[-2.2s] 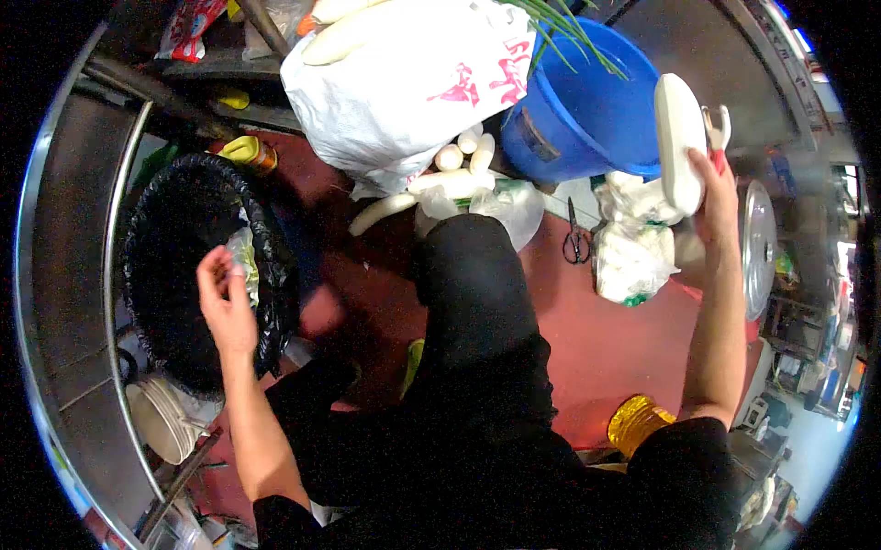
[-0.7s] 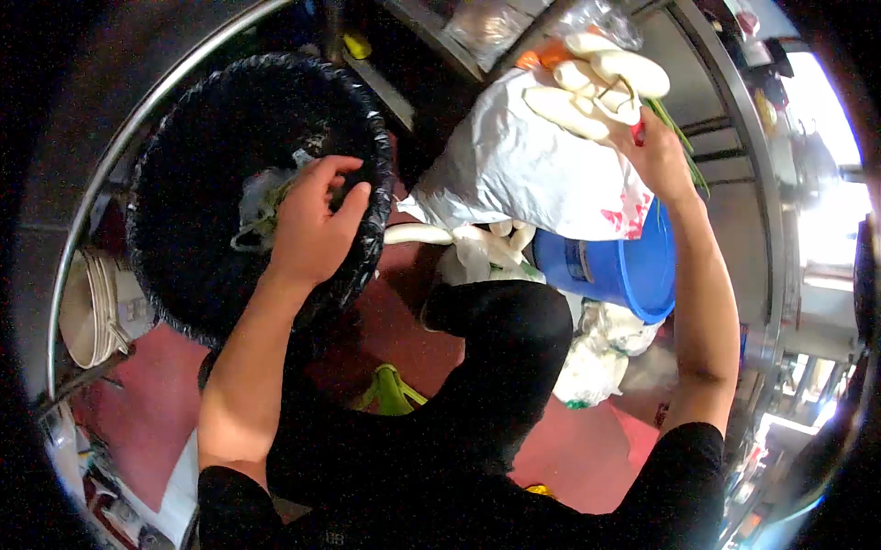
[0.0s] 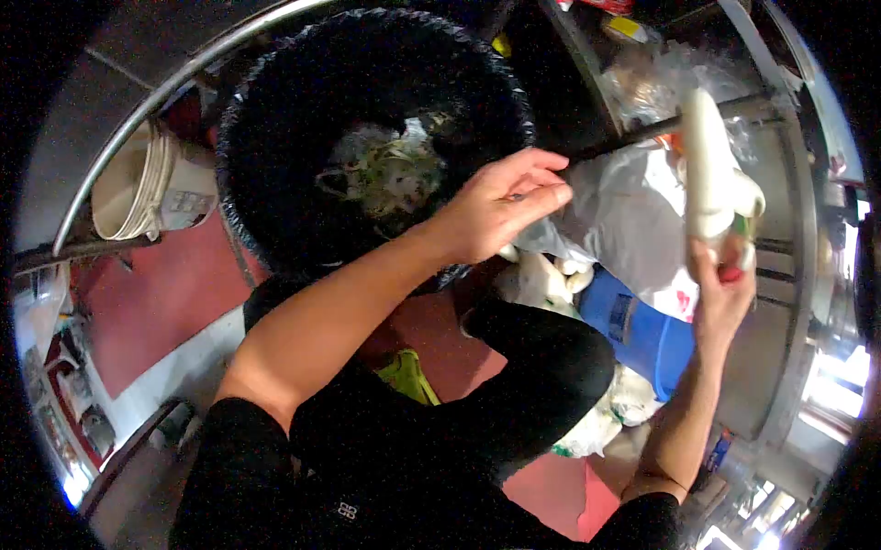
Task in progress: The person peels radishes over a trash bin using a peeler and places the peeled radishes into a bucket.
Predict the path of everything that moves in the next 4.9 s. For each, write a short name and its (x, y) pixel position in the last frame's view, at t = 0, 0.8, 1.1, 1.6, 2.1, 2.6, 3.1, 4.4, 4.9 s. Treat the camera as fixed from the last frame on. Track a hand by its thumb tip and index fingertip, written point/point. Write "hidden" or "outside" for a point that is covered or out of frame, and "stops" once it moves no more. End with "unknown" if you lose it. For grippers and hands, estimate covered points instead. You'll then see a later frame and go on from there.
white Y-peeler with red handle: (741, 220) (531, 114) (488, 99) (475, 93) (459, 129) (448, 134) (478, 103) (398, 217) (467, 121)
long white radish: (708, 162) (456, 156) (457, 163) (443, 152) (374, 119) (409, 135) (418, 140) (325, 107) (433, 157)
left hand: (555, 189)/(563, 167) (441, 111)/(474, 136) (436, 121)/(471, 138) (421, 110)/(457, 123) (345, 76)/(382, 94) (385, 86)/(421, 98) (387, 91)/(432, 113) (285, 85)/(330, 82) (414, 106)/(446, 123)
right hand: (697, 239)/(718, 219) (528, 129)/(522, 142) (497, 112)/(490, 130) (485, 107)/(475, 128) (472, 144)/(468, 166) (454, 149)/(458, 163) (485, 115)/(475, 140) (415, 226)/(427, 232) (471, 136)/(461, 154)

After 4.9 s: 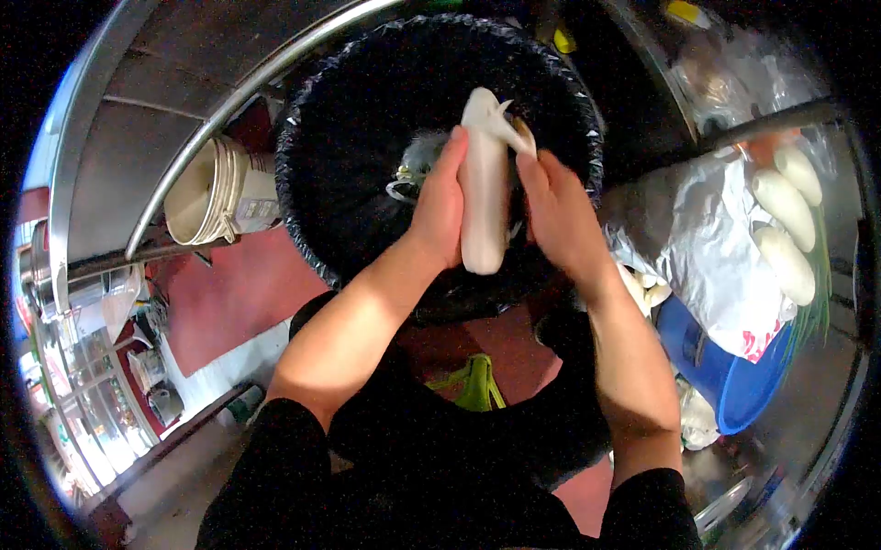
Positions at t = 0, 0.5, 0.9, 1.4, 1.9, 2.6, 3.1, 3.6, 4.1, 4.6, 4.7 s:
white Y-peeler with red handle: (519, 139) (527, 132) (467, 211) (524, 125) (512, 150) (505, 160) (449, 252) (520, 131) (519, 139) (449, 248) (493, 180)
long white radish: (483, 181) (456, 160) (404, 138) (493, 189) (441, 154) (420, 139) (394, 134) (487, 182) (462, 160) (389, 135) (418, 141)
left hand: (458, 128)/(498, 140) (418, 111)/(473, 120) (364, 106)/(418, 109) (463, 130)/(507, 144) (397, 109)/(457, 121) (377, 109)/(434, 113) (357, 105)/(409, 111) (462, 129)/(500, 142) (428, 110)/(478, 122) (349, 109)/(398, 107) (374, 105)/(433, 109)
right hand: (523, 157)/(517, 174) (532, 149)/(530, 176) (473, 233)/(485, 241) (531, 141)/(525, 157) (514, 168)/(514, 195) (512, 177)/(517, 203) (462, 270)/(474, 266) (523, 144)/(518, 159) (520, 162)/(515, 175) (459, 274)/(472, 270) (500, 205)/(502, 214)

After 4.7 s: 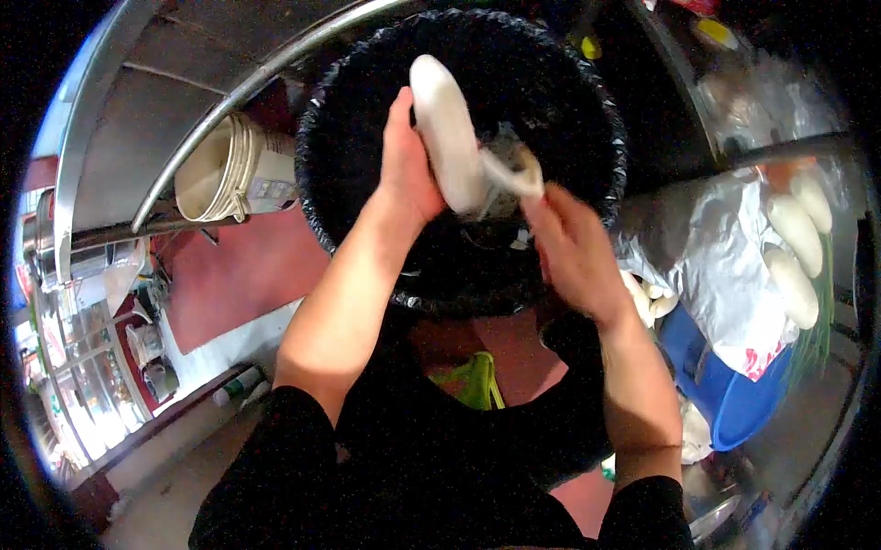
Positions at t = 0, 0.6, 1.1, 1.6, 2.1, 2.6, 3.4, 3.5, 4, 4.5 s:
white Y-peeler with red handle: (522, 179) (471, 255) (501, 179) (509, 155) (513, 173) (551, 164) (778, 462) (768, 458) (743, 401) (805, 293)
long white radish: (447, 133) (408, 128) (451, 150) (457, 139) (444, 141) (456, 132) (770, 436) (758, 442) hidden hidden
left hand: (406, 93)/(465, 102) (372, 92)/(402, 91) (447, 103)/(448, 113) (444, 92)/(447, 100) (432, 87)/(455, 104) (455, 99)/(450, 90) (538, 126)/(556, 129) (539, 131)/(555, 131) (543, 133)/(551, 138) (553, 138)/(565, 146)
right hand: (528, 204)/(527, 213) (483, 269)/(493, 275) (510, 197)/(515, 199) (517, 176)/(515, 173) (513, 199)/(508, 217) (522, 204)/(541, 198) (761, 460)/(767, 432) (756, 452)/(756, 440) (725, 411)/(725, 415) (795, 321)/(818, 297)

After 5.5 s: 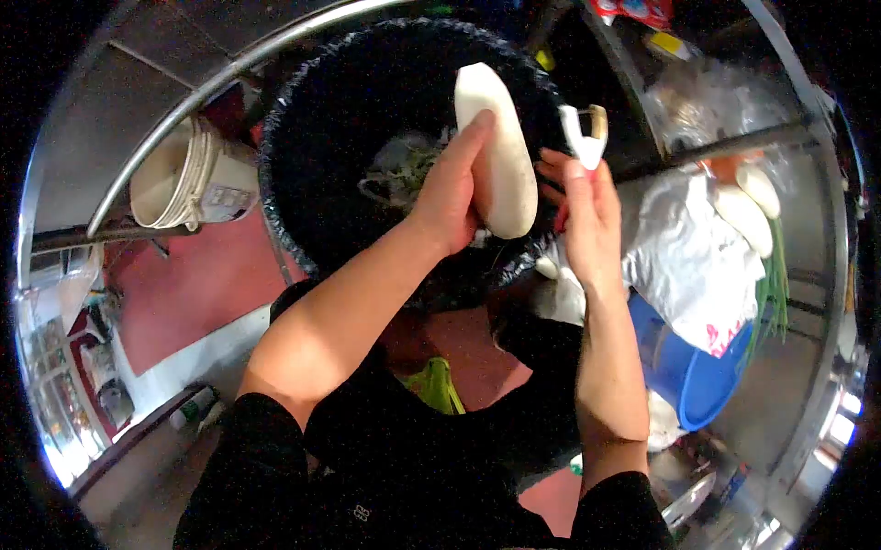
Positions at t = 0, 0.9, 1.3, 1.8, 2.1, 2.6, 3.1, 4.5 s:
white Y-peeler with red handle: (588, 147) (442, 231) (521, 114) (466, 197) (514, 119) (449, 201) (438, 232) (471, 190)
thick white radish: (497, 151) (387, 118) (460, 170) (386, 121) (446, 156) (385, 121) (371, 111) (405, 127)
left hand: (482, 116)/(512, 135) (351, 80)/(408, 90) (457, 122)/(495, 140) (354, 84)/(393, 87) (435, 106)/(468, 118) (359, 83)/(392, 90) (336, 80)/(371, 84) (381, 79)/(432, 100)
right hand: (575, 160)/(562, 159) (459, 243)/(475, 248) (532, 134)/(522, 152) (478, 221)/(488, 224) (522, 139)/(516, 157) (462, 221)/(470, 224) (454, 248)/(467, 248) (482, 207)/(484, 209)

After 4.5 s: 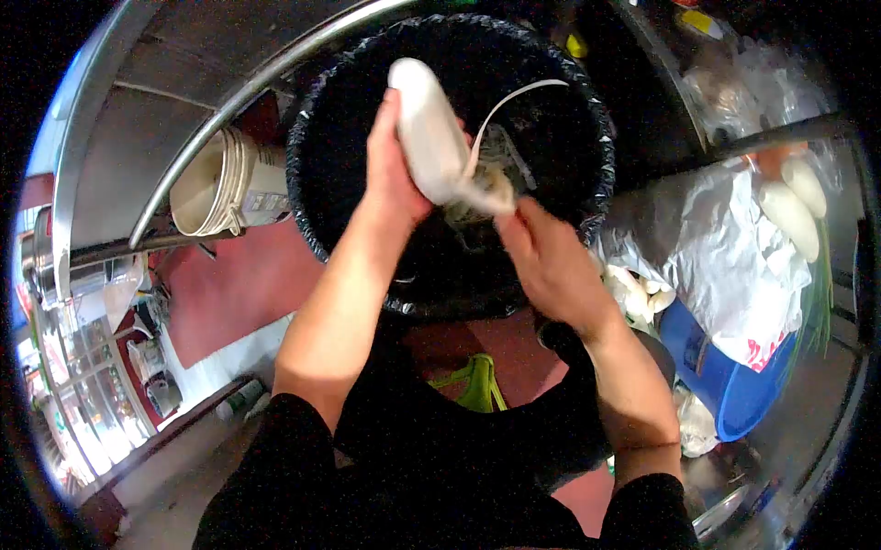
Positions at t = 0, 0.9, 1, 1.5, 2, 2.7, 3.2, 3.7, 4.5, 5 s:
white Y-peeler with red handle: (493, 199) (470, 230) (519, 169) (492, 205) (546, 123) (550, 119) (495, 209) (520, 153) (495, 201) (539, 126)
thick white radish: (429, 131) (406, 124) (438, 133) (430, 133) (504, 178) (499, 173) (404, 126) (481, 166) (441, 145) (508, 189)
left hand: (389, 90)/(448, 103) (361, 98)/(416, 98) (395, 99)/(454, 109) (401, 95)/(446, 103) (480, 135)/(515, 144) (475, 126)/(511, 137) (360, 99)/(404, 94) (458, 120)/(492, 130) (405, 101)/(449, 108) (492, 138)/(526, 154)
right hand: (503, 218)/(509, 217) (486, 245)/(491, 247) (526, 188)/(528, 210) (501, 226)/(509, 229) (548, 145)/(546, 160) (558, 135)/(553, 166) (506, 229)/(510, 237) (527, 170)/(534, 177) (502, 226)/(516, 229) (548, 144)/(545, 155)

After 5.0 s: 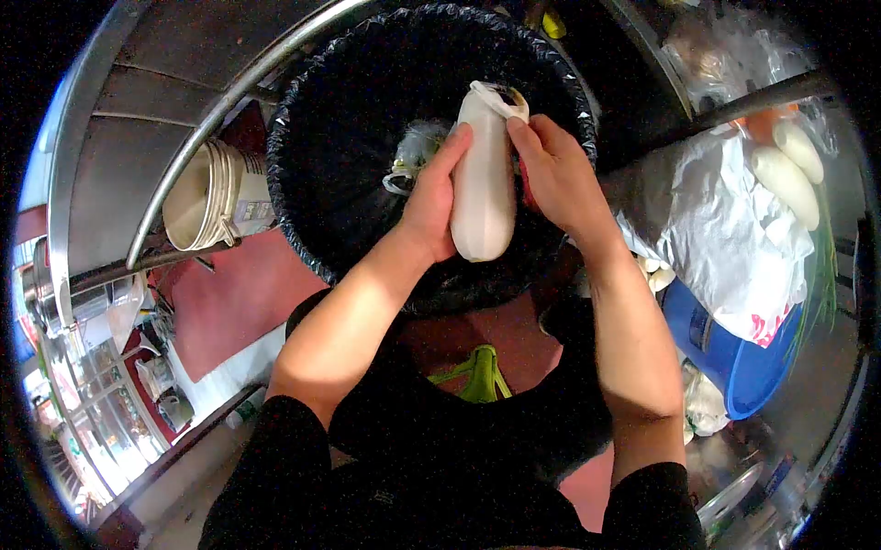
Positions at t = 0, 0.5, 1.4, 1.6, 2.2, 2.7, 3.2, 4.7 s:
white Y-peeler with red handle: (509, 107) (498, 142) (509, 107) (499, 122) (468, 145) (450, 175) (414, 174) (476, 149)
thick white radish: (483, 175) (407, 125) (460, 155) (465, 163) (419, 138) (380, 131) (344, 142) (349, 135)
left hand: (459, 124)/(500, 138) (358, 94)/(419, 93) (427, 101)/(476, 111) (432, 109)/(478, 118) (385, 96)/(421, 102) (336, 99)/(379, 102) (303, 108)/(346, 109) (344, 109)/(360, 113)
right hand: (518, 124)/(519, 137) (505, 165)/(511, 187) (518, 125)/(513, 144) (504, 140)/(505, 156) (474, 165)/(482, 177) (462, 199)/(472, 177) (428, 185)/(420, 162) (480, 173)/(478, 145)

